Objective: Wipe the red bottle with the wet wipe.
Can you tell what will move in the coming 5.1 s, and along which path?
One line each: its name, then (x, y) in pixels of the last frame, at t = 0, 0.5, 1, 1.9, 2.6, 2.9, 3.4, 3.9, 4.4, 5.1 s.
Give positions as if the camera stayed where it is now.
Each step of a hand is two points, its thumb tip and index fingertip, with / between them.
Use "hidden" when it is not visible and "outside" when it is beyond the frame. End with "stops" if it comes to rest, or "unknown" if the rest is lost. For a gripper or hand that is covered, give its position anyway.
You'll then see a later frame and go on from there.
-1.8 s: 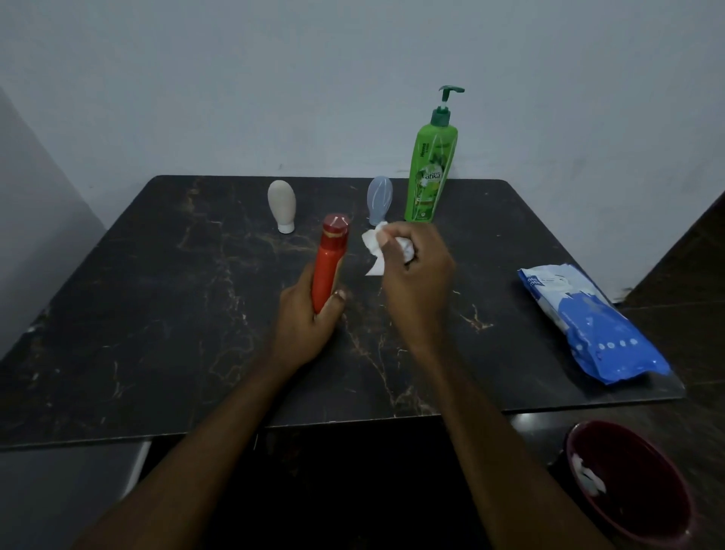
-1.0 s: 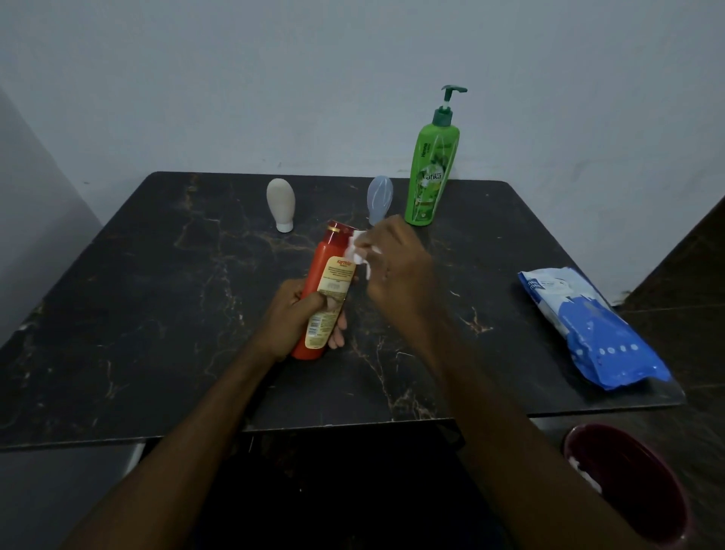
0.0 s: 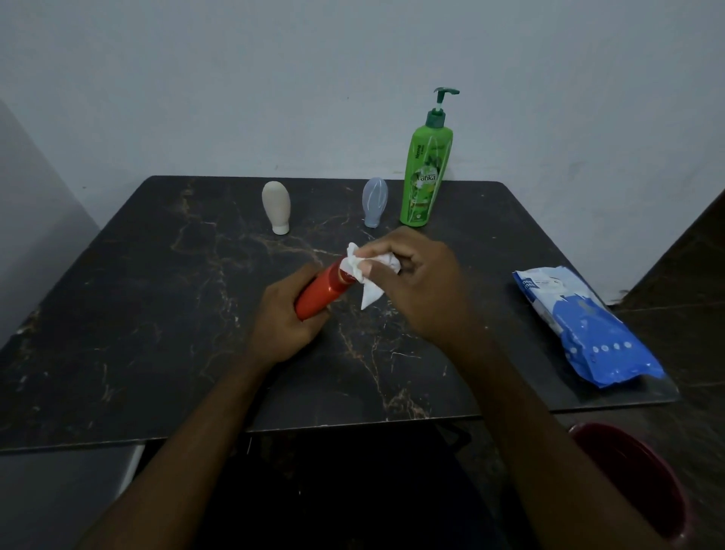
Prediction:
red shampoo bottle: (321, 291) (322, 293) (325, 298) (323, 293) (323, 292) (315, 289) (287, 275) (305, 261) (304, 283) (301, 289)
white wet wipe: (367, 271) (365, 266) (368, 270) (368, 260) (369, 276) (367, 259) (315, 332) (320, 308) (328, 315) (355, 309)
left hand: (334, 309)/(333, 276) (332, 310)/(333, 277) (334, 314)/(334, 277) (333, 312)/(333, 278) (333, 312)/(334, 282) (327, 307)/(330, 280) (271, 251)/(315, 265) (290, 262)/(318, 263) (329, 286)/(306, 256) (314, 308)/(308, 279)
right hand: (365, 262)/(361, 251) (363, 260)/(360, 249) (368, 255)/(355, 245) (368, 251)/(365, 237) (370, 264)/(370, 253) (366, 246)/(365, 237) (319, 323)/(312, 316) (340, 304)/(321, 295) (330, 299)/(320, 294) (350, 303)/(341, 289)

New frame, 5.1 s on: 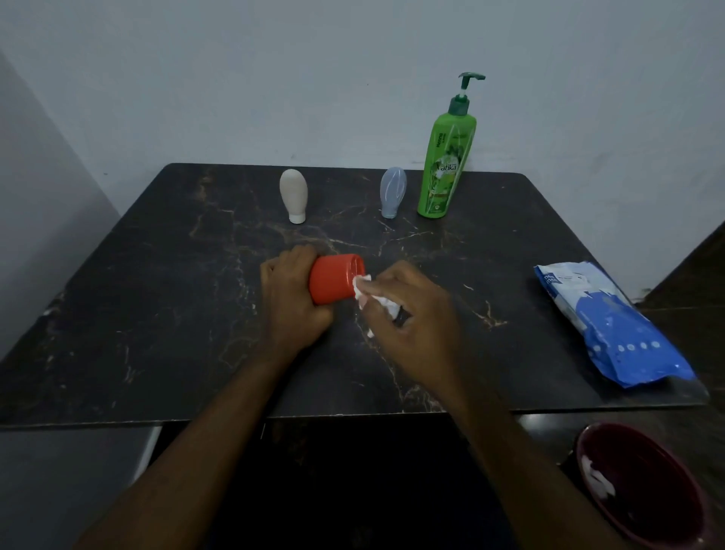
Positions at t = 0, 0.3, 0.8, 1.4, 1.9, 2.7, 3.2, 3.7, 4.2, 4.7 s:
red shampoo bottle: (318, 278) (324, 281) (323, 281) (327, 283) (328, 285) (331, 286) (331, 286) (340, 293) (358, 273) (351, 210)
white wet wipe: (375, 299) (373, 276) (370, 286) (381, 285) (384, 288) (395, 284) (390, 284) (372, 323) (394, 309) (394, 253)
left hand: (331, 298)/(326, 268) (339, 302)/(334, 269) (339, 300)/(332, 270) (342, 303)/(335, 270) (343, 305)/(338, 273) (345, 309)/(339, 274) (342, 307)/(339, 273) (352, 317)/(347, 272) (347, 296)/(324, 219) (324, 200)/(334, 173)
right hand: (369, 293)/(361, 279) (373, 269)/(375, 248) (370, 285)/(365, 271) (379, 277)/(375, 268) (378, 281)/(378, 278) (392, 271)/(390, 270) (389, 278)/(388, 273) (368, 316)/(369, 307) (395, 302)/(398, 301) (400, 251)/(395, 240)

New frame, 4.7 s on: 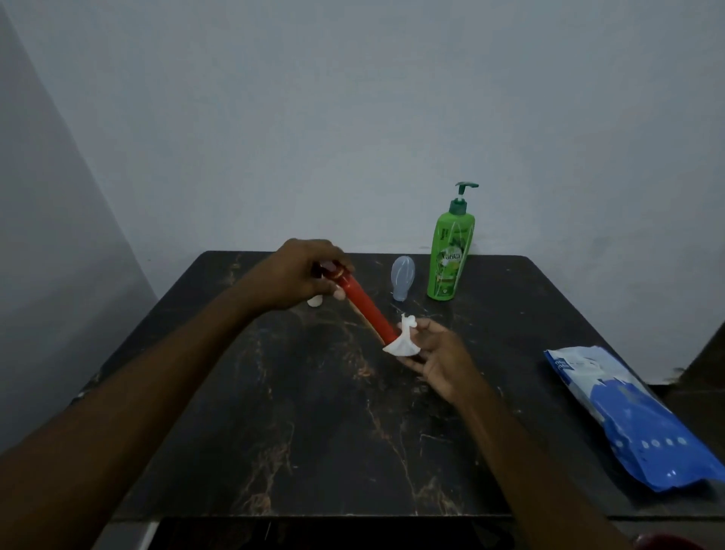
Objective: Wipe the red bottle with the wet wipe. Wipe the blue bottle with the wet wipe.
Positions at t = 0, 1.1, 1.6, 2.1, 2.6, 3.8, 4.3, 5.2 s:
red shampoo bottle: (362, 303) (360, 260) stops
white wet wipe: (404, 338) (399, 310) (399, 310) (409, 305) (418, 302) (417, 391) (430, 396) (438, 389)
small pale blue bottle: (402, 278) (402, 278) (402, 278) (402, 278) (407, 284) (403, 366) (401, 383) (402, 390)
left hand: (339, 293)/(349, 270) (370, 242)/(365, 226) (370, 245)/(368, 224) (410, 245)/(416, 220) (405, 276)/(412, 265) (402, 395)/(394, 343) (389, 404)/(388, 369) (388, 408)/(386, 376)
right hand: (410, 336)/(405, 325) (404, 305)/(400, 296) (403, 305)/(399, 297) (410, 298)/(408, 295) (419, 298)/(418, 292) (419, 374)/(414, 373) (438, 409)/(424, 380) (438, 386)/(436, 387)

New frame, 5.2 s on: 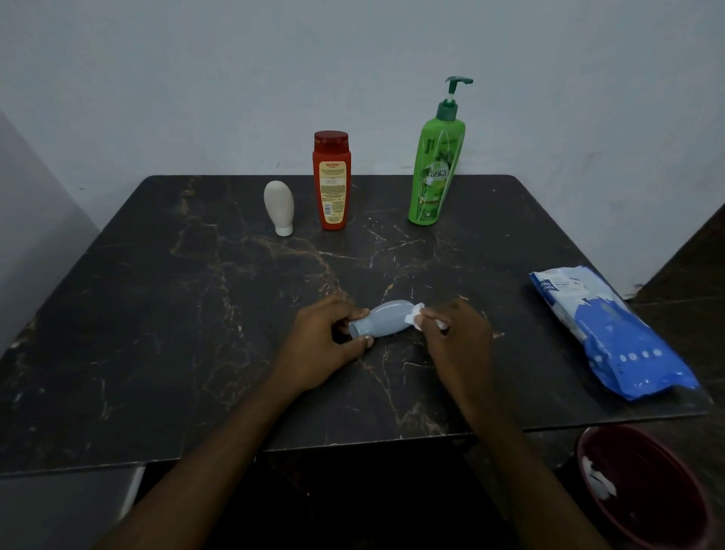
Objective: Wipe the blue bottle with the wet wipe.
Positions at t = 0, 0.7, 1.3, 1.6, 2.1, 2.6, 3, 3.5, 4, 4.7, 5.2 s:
white wet wipe: (421, 318) (372, 333) (388, 333) (425, 316) (418, 312) (413, 309) (413, 306) (391, 310) (428, 310) (388, 333) (394, 331)
left hand: (369, 339)/(367, 307) (370, 340)/(367, 311) (368, 347)/(367, 323) (369, 347)/(370, 325) (371, 348)/(371, 326) (369, 347)/(372, 327) (368, 345)/(373, 327) (371, 345)/(370, 328) (372, 344)/(369, 323) stops
right hand: (422, 314)/(419, 315) (379, 335)/(372, 332) (391, 332)/(384, 329) (428, 312)/(430, 305) (422, 308)/(417, 300) (418, 327)/(415, 296) (419, 317)/(412, 297) (397, 313)/(390, 306) (430, 310)/(425, 301) (392, 336)/(386, 333) (398, 328)/(392, 319)

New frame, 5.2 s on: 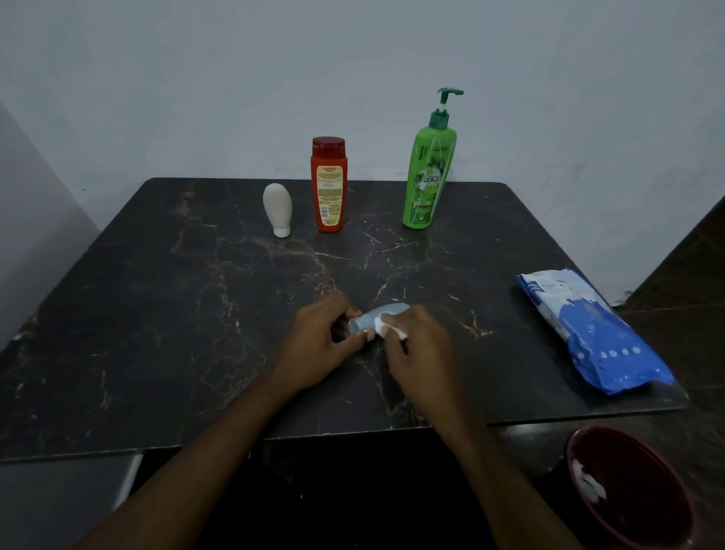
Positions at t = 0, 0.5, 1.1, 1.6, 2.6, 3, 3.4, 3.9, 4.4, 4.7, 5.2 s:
white wet wipe: (386, 327) (409, 314) (417, 314) (420, 317) (409, 322) (379, 334) (400, 324) (394, 339) (403, 331) (418, 325) (414, 313)
right hand: (390, 324)/(384, 316) (413, 314)/(407, 307) (423, 318)/(427, 309) (428, 315)/(426, 308) (412, 322)/(409, 315) (380, 337)/(372, 329) (401, 320)/(394, 315) (391, 338)/(389, 333) (399, 330)/(399, 328) (419, 324)/(419, 318) (420, 313)/(410, 303)

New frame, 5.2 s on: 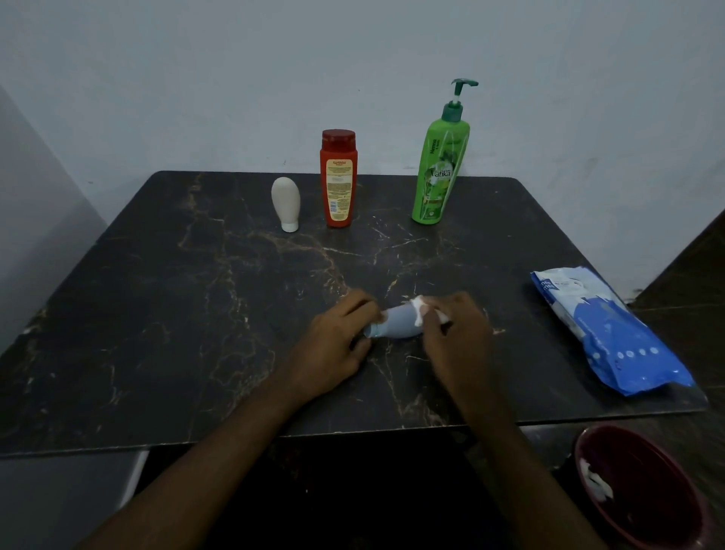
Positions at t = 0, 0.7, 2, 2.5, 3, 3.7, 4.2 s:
white wet wipe: (426, 311) (409, 307) (439, 303) (427, 281) (405, 293) (364, 293) (364, 307)
small pale blue bottle: (397, 321) (390, 319) (398, 313) (388, 299) (381, 287) (374, 291) (376, 294)
left hand: (368, 339)/(378, 322) (379, 325)/(377, 305) (378, 329)/(371, 307) (368, 311)/(374, 295) (362, 302)/(367, 292) (347, 286)/(359, 312) (352, 288)/(363, 310)
right hand: (431, 311)/(422, 301) (410, 307)/(406, 292) (444, 303)/(435, 304) (431, 283)/(425, 277) (406, 294)/(405, 292) (367, 308)/(361, 289) (378, 315)/(367, 302)

